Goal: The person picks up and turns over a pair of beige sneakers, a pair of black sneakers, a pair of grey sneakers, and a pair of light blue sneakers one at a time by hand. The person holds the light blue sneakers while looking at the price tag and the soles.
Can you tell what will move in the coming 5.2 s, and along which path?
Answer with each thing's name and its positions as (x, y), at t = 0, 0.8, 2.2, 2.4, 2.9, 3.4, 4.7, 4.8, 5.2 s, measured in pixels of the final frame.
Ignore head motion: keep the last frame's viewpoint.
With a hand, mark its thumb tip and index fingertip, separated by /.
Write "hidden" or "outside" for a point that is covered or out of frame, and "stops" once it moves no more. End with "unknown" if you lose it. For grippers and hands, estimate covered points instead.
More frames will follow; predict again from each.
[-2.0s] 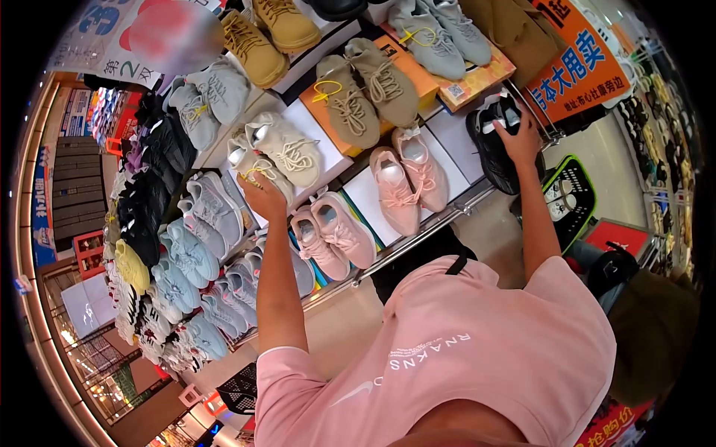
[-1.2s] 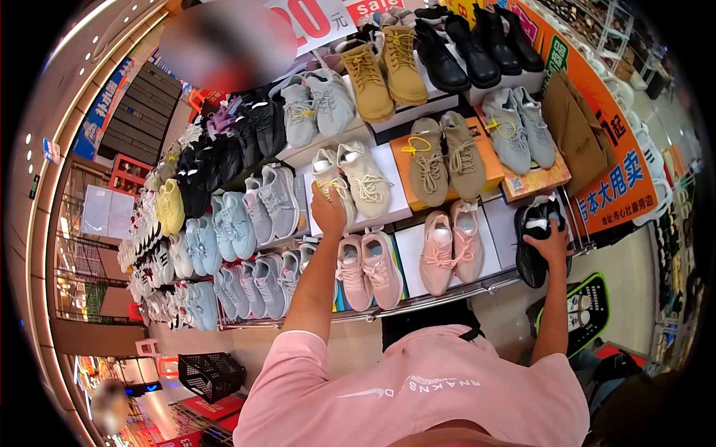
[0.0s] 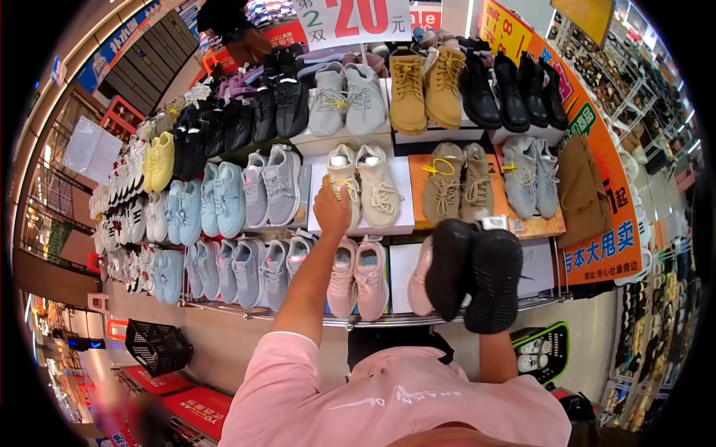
pair of black knit sneakers: (474, 272) (412, 222) (400, 220) (414, 223) (410, 227) (420, 238) (424, 253) (431, 252) (440, 274)
right hand: (499, 260)/(481, 247) (422, 189)/(413, 187) (460, 224)/(429, 209) (455, 211)/(433, 204) (398, 229)/(402, 216) (413, 236)/(419, 217) (450, 228)/(450, 228) (447, 234)/(452, 233) (462, 268)/(467, 264)

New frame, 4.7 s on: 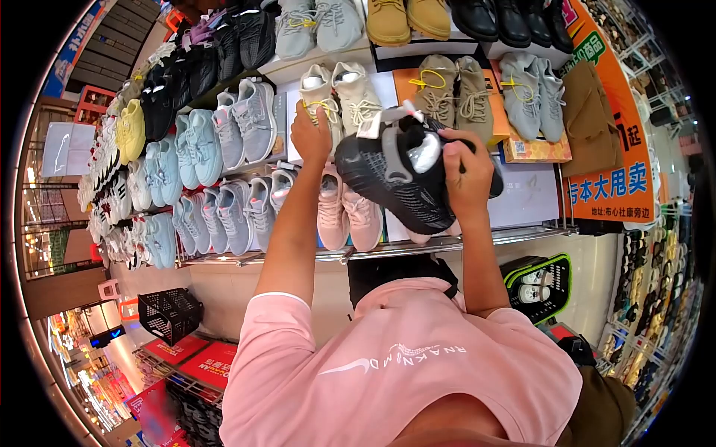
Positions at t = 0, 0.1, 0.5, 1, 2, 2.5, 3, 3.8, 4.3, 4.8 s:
pair of black knit sneakers: (412, 173) (420, 172) (434, 197) (445, 210) (395, 184) (395, 180) (355, 202) (386, 217) (390, 224) (391, 205)
left hand: (322, 110)/(301, 102) (322, 109)/(301, 102) (321, 109)/(301, 102) (304, 123)/(283, 116) (345, 234)/(324, 217) (343, 234)/(324, 218) (308, 200)/(349, 182) (309, 206)/(357, 175) (318, 209)/(362, 183) (316, 208)/(336, 193)
right hand: (443, 143)/(443, 145) (441, 151)/(447, 150) (461, 191)/(467, 187) (497, 186)/(483, 185) (439, 153)/(415, 165) (435, 157)/(406, 158) (386, 171)/(390, 178) (432, 193)/(421, 175) (432, 230)/(414, 187) (414, 218)/(416, 172)

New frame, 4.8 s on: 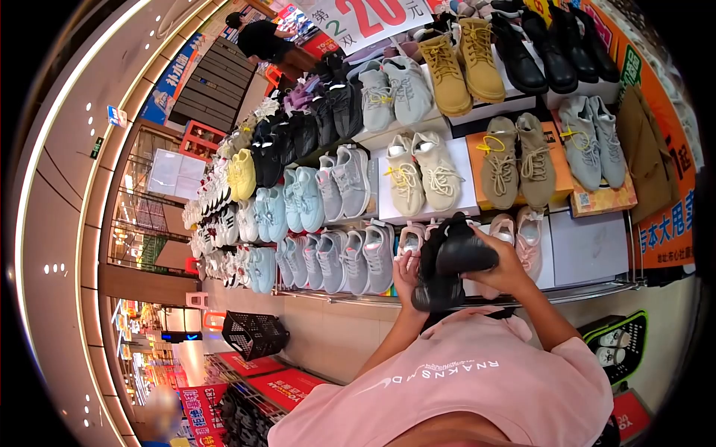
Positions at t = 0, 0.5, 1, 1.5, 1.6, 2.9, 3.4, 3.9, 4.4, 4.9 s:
pair of black knit sneakers: (452, 261) (453, 258) (436, 265) (453, 265) (460, 276) (530, 275) (575, 267) (572, 265) (569, 259) (568, 259)
left hand: (393, 260)/(413, 249) (390, 260)/(422, 252) (386, 258)/(422, 254) (436, 295)/(422, 259) (434, 300)/(419, 259) (506, 279)/(527, 267) (537, 298)/(566, 297) (540, 309)/(561, 294) (521, 299)/(527, 286) (404, 338)/(400, 333)
right hand: (464, 273)/(470, 233) (466, 253)/(469, 246) (453, 291)/(460, 259) (483, 291)/(474, 246) (493, 284)/(479, 243) (564, 296)/(554, 285) (603, 289)/(593, 280) (596, 280)/(598, 279) (589, 276)/(594, 277) (588, 276)/(593, 278)

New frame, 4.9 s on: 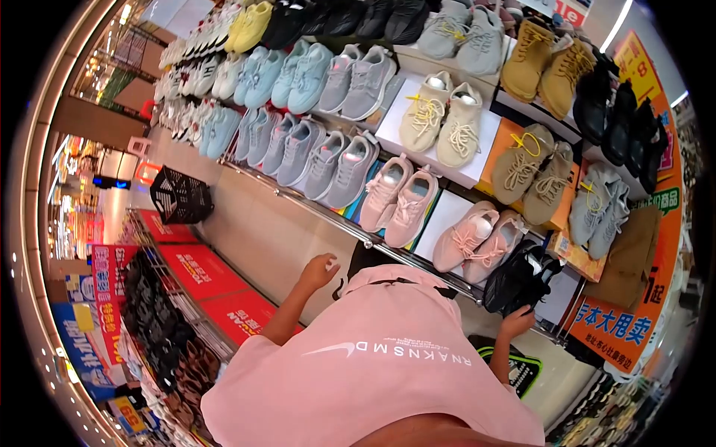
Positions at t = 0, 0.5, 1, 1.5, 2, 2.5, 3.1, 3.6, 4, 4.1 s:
left hand: (340, 267)/(337, 259) (330, 283)/(333, 281) (370, 289)/(373, 287) (378, 300)/(381, 297) (390, 293)/(391, 287) (392, 291)/(396, 283) (386, 294)/(388, 287) (330, 234)/(320, 221) (297, 197)/(297, 208) (303, 198)/(306, 208)
right hand: (528, 305)/(529, 310) (530, 304)/(530, 308) (530, 305)/(530, 309) (530, 304)/(532, 308) (529, 305)/(532, 308) (530, 305)/(532, 309) (530, 305)/(533, 308) (529, 305)/(533, 307) (508, 317)/(512, 324) (492, 309)/(496, 315)

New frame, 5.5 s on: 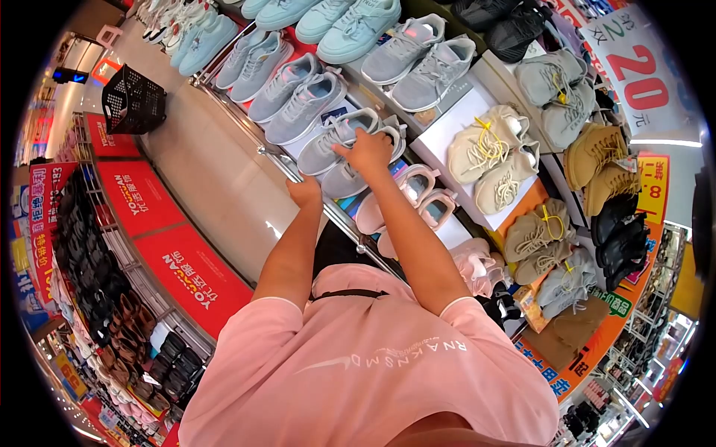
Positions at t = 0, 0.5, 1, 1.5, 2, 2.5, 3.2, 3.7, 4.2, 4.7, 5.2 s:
pair of grey sneakers with pink accents: (350, 153) (359, 147) (429, 201) (481, 270) (477, 280) (459, 290) (526, 282) (515, 266) (496, 262) (477, 256) (457, 257)
left hand: (301, 171)/(293, 177) (308, 171)/(298, 171) (302, 171)/(295, 178) (304, 163)/(298, 169) (336, 190)/(325, 175) (460, 230)/(461, 224) (485, 253)/(488, 257) (468, 293)/(473, 235) (470, 284)/(468, 253) (438, 239)/(429, 215) (438, 242)/(448, 232)
right hand: (335, 150)/(358, 136) (359, 187)/(361, 173) (434, 228)/(434, 213) (482, 288)/(493, 266) (487, 290)/(491, 274) (481, 287)/(480, 268) (521, 313)/(539, 299) (494, 285)/(516, 273) (479, 277)/(492, 263) (487, 301)/(491, 270) (533, 317)/(535, 269)

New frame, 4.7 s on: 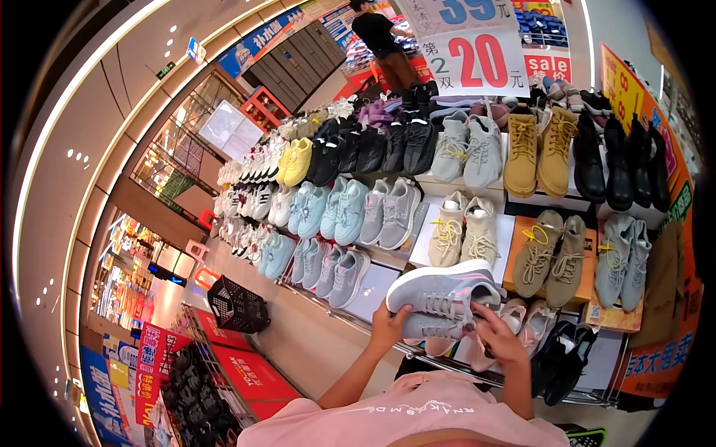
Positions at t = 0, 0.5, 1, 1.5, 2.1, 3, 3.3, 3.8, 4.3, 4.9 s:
pair of grey sneakers with pink accents: (444, 302) (431, 311) (421, 313) (368, 309) (375, 294) stops
left hand: (411, 305)/(403, 295) (408, 306)/(424, 300) (404, 323)/(417, 318) (345, 323)/(353, 327) (352, 307)/(356, 318) (361, 327)/(363, 334) (361, 327)/(363, 334) (362, 328)/(365, 335) stops
right hand: (478, 330)/(475, 307) (516, 312)/(507, 277) (486, 314)/(474, 302) (494, 321)/(493, 318) (477, 324)/(478, 318) (443, 325)/(466, 303) (440, 321)/(467, 302) unknown

